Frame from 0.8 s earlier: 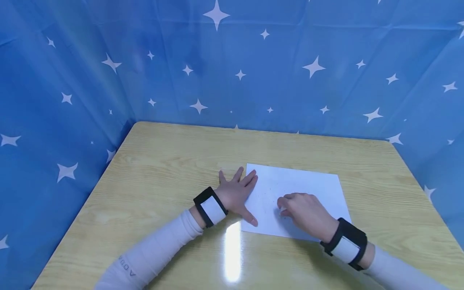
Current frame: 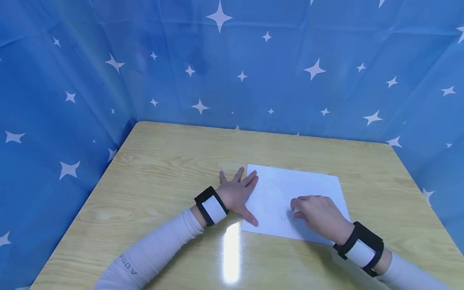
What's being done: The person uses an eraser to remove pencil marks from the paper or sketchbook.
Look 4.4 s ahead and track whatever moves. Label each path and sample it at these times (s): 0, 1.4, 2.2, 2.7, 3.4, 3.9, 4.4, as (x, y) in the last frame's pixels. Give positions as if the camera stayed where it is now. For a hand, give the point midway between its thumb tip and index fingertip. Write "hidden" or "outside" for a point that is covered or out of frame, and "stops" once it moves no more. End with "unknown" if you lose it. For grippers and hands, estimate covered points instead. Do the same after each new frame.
small white eraser: (295, 211) (273, 207) (276, 211) (291, 214) (292, 212) (278, 211) (264, 210)
left hand: (257, 199) (258, 223) (260, 231) stops
right hand: (290, 212) (271, 207) (275, 212) (289, 215) (289, 214) (275, 215) (265, 212)

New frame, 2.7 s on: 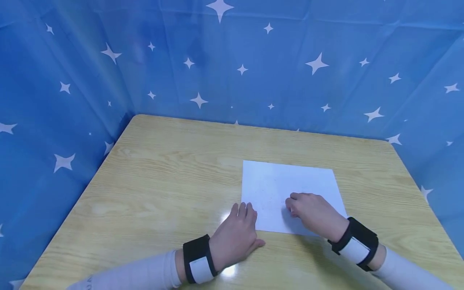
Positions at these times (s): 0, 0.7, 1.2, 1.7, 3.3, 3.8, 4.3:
small white eraser: (290, 210) (291, 209) (277, 207) (262, 207) hidden (267, 204) (312, 206)
right hand: (287, 212) (287, 211) (274, 211) (263, 208) (270, 204) (265, 204) (300, 207)

